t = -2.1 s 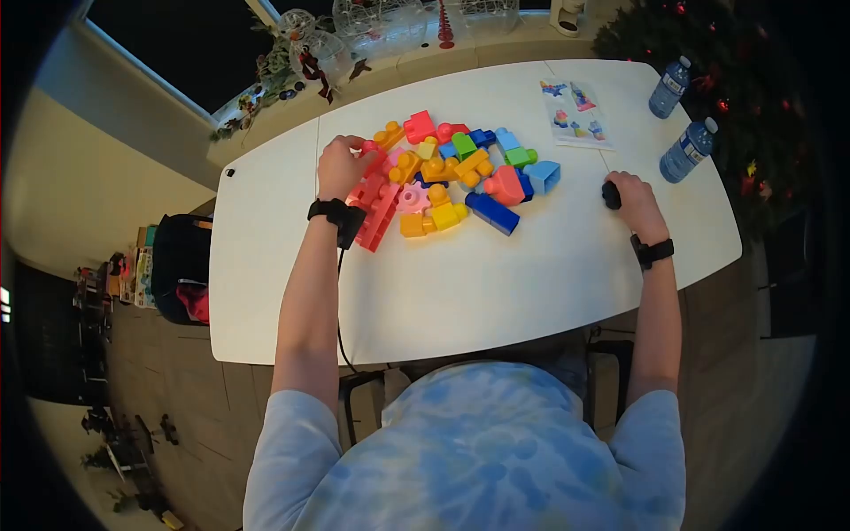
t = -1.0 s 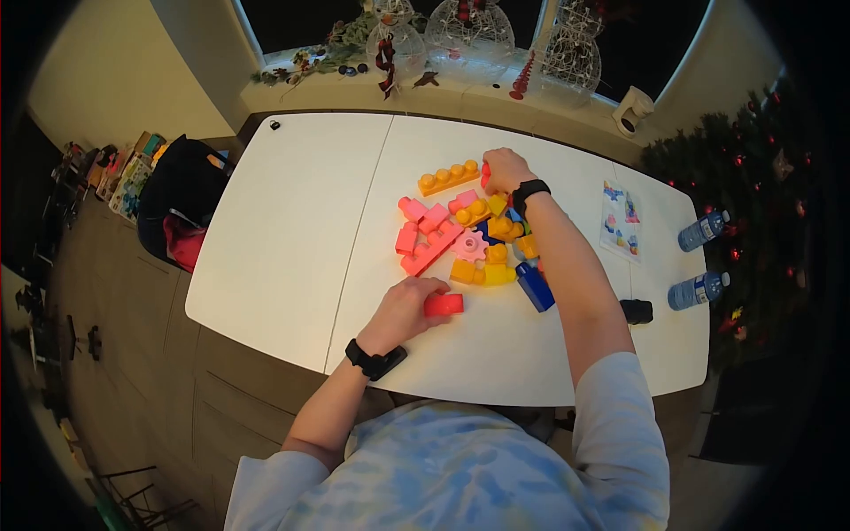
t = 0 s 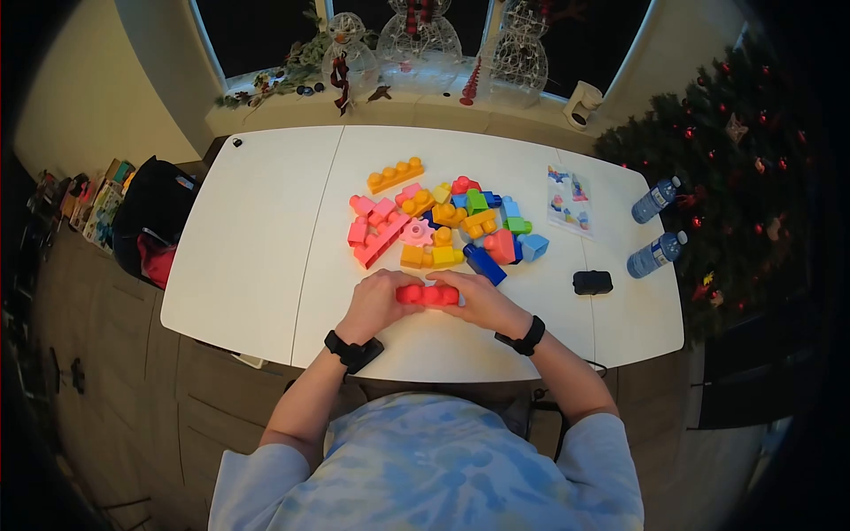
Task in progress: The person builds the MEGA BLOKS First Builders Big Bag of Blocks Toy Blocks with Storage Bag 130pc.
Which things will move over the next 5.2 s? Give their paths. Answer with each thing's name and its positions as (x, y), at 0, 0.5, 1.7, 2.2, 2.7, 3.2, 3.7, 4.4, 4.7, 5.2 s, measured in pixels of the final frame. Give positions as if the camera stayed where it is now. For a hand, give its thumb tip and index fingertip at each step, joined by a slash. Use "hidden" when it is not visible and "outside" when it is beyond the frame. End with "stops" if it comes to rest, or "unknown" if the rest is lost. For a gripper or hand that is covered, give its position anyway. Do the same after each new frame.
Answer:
red block: (465, 186) (465, 186) (467, 300) (469, 303) (473, 305) (473, 305) hidden hidden hidden hidden
long pink four-stud block: (381, 239) (381, 239) (381, 239) (381, 239) (377, 237) (441, 277) (442, 297) stops
long orange four-stud block: (396, 174) (396, 174) (396, 174) (396, 174) (396, 174) (396, 174) (396, 174) (396, 174) (396, 175) (419, 250)
left hand: (419, 306)/(417, 280) (424, 309)/(421, 285) (420, 311)/(419, 287) (398, 272)/(387, 244) (369, 256)/(354, 242) (418, 295)/(422, 260) (415, 306)/(422, 280) (374, 177)/(367, 164) (378, 182)/(373, 166) (384, 252)/(394, 234)
right hand: (440, 310)/(429, 272) (465, 178)/(461, 161) (459, 308)/(454, 283) (471, 297)/(478, 263) (484, 277)/(487, 261) (462, 285)/(467, 252) (465, 306)/(467, 282) stops

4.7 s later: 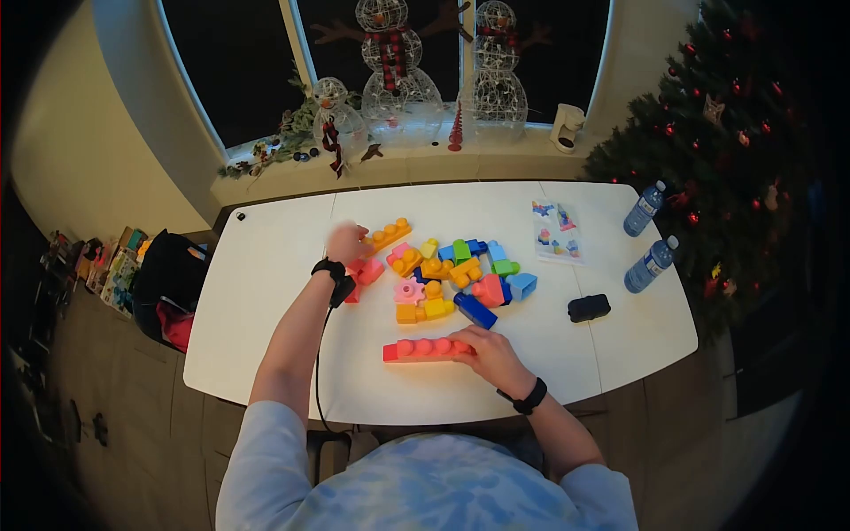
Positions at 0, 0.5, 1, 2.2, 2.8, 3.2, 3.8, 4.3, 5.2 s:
long orange four-stud block: (388, 235) (410, 305) (427, 333) (428, 334) (428, 331) (428, 331) (428, 332) (429, 333) (438, 331)
small pink block: (353, 292) (353, 292) (353, 292) (351, 292) (400, 324) (403, 334) (403, 332) (403, 332) hidden
small pink block: (353, 265) (353, 265) (353, 265) (353, 265) (353, 265) (353, 265) (353, 265) (355, 266) (420, 330)
left hand: (369, 245)/(364, 230) (376, 311)/(382, 294) (398, 342)/(408, 320) (355, 282)/(336, 272) (402, 331)/(407, 310) (412, 361)/(408, 320) (409, 359)/(410, 314) (352, 273)/(357, 257) (424, 347)/(431, 316)

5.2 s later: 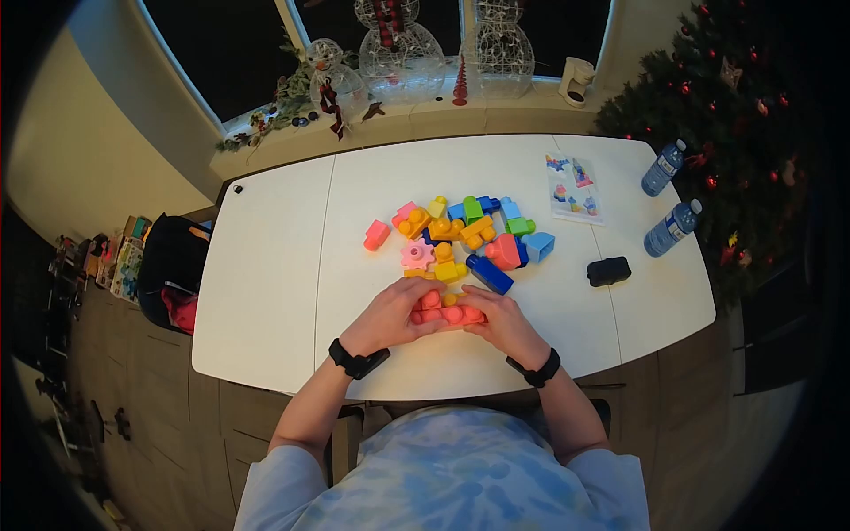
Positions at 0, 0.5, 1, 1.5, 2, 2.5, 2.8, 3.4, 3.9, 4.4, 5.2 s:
small pink block: (377, 235) (377, 235) (377, 235) (377, 235) (413, 246) (454, 277) (446, 298) stops
small pink block: (405, 211) (405, 211) (405, 211) (405, 211) (405, 211) (405, 211) (405, 211) (405, 211) (397, 223) (446, 247) (469, 295)
left hand: (436, 317)/(441, 283) (436, 330)/(430, 270) (438, 329)/(430, 274) (379, 234)/(361, 208) (415, 236)/(410, 224) (431, 326)/(416, 268) (433, 331)/(420, 285) stops
right hand: (466, 325)/(460, 298) (466, 326)/(459, 297) (466, 326)/(459, 298) (470, 317)/(474, 282) (459, 295)/(458, 256) (460, 285)/(458, 261) (447, 299)/(447, 286) (437, 259)/(439, 254) (401, 226)/(395, 212) (440, 261)/(437, 235) (464, 294)/(459, 282)

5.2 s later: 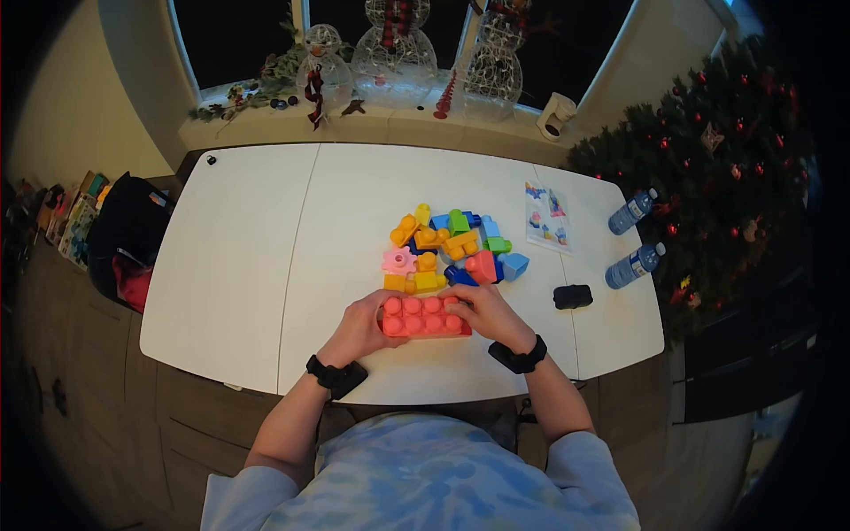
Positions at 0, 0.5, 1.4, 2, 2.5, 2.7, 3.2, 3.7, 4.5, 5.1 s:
long pink four-stud block: (422, 325) (423, 325) hidden hidden (434, 327) (435, 327) (393, 328) (394, 327) (394, 327) (428, 335)
orange two-stud block: (461, 244) (461, 243) (415, 314) stops
orange two-stud block: (404, 230) (404, 230) (404, 230) (404, 230) (400, 229) (403, 221) (436, 306) stops
right hand: (447, 303)/(443, 291) (447, 248)/(476, 222) (408, 336)/(403, 289) (414, 334)/(397, 287) (408, 216)/(391, 213) (411, 218)/(402, 212) (432, 320)/(454, 306) (435, 335)/(437, 290) (431, 333)/(429, 291) (426, 260)/(425, 247)

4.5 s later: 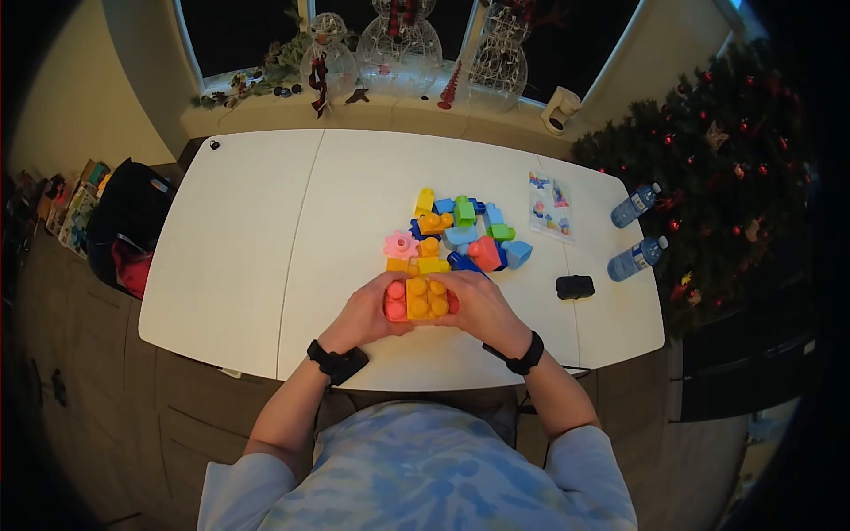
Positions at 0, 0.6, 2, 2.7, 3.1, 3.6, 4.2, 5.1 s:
red block: hidden (468, 317) (463, 331) (447, 302) stops
long pink four-stud block: (397, 311) (432, 320) (421, 329) (403, 309) stops
small pink block: (455, 291) (456, 292) (452, 304) (430, 276) (429, 276) (430, 275) hidden hidden
orange two-stud block: (417, 299) (416, 298) (412, 308) (390, 288) stops
orange two-stud block: (438, 297) (437, 297) (433, 311) (412, 286) stops
orange two-stud block: (434, 223) (434, 223) (434, 223) (434, 223) (434, 223) (434, 223) (434, 223) (450, 214)
small orange block: (429, 247) (428, 247) (392, 294) (369, 278) stops
small orange block: (398, 265) (398, 265) (398, 266) (451, 269) (452, 259) (453, 256) (431, 271) (432, 271)
small yellow block: (433, 265) (433, 265) (433, 272) (458, 283) (477, 292) stops
left hand: (410, 321)/(406, 277) (414, 320)/(408, 277) (407, 328)/(399, 282) (392, 311)/(374, 274) stops
right hand: (434, 318)/(433, 274) (430, 245)/(429, 232) (403, 267)/(381, 255) (464, 275)/(446, 259) (457, 272)/(456, 246) (454, 265)/(453, 237) (437, 280)/(426, 258) (452, 214)/(448, 202)

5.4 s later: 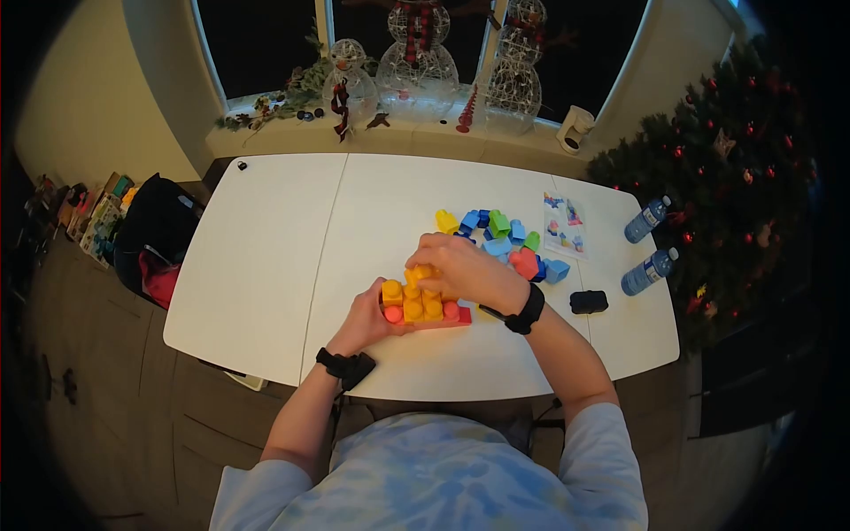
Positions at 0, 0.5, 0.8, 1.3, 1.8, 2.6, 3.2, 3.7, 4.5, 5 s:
long pink four-stud block: (424, 323) (424, 323) (404, 319) (421, 322) (423, 321) hidden hidden (423, 322) stops
orange two-stud block: (421, 275) (419, 284) (421, 281) (436, 287) (428, 287) hidden hidden (426, 287) (419, 283) (415, 295)
small yellow block: (490, 303) (490, 303) (490, 303) (490, 303) (484, 290) (391, 288) stops
small dark blue block: (483, 218) (483, 218) (483, 218) (483, 218) (483, 218) (483, 218) (483, 218) (483, 218) (485, 212) (415, 273)
small green block: (498, 223) (498, 223) (498, 223) (498, 223) (498, 223) (498, 223) (498, 223) (494, 227) (497, 267) (497, 267)
right hand: (421, 277)/(414, 265) (423, 293)/(418, 277) (421, 291)/(421, 280) (479, 292)/(488, 276) (496, 288)/(495, 271) (396, 288)/(387, 273) (399, 285)/(385, 267) (490, 215)/(488, 200) (488, 222)/(484, 208) (423, 283)/(408, 246)

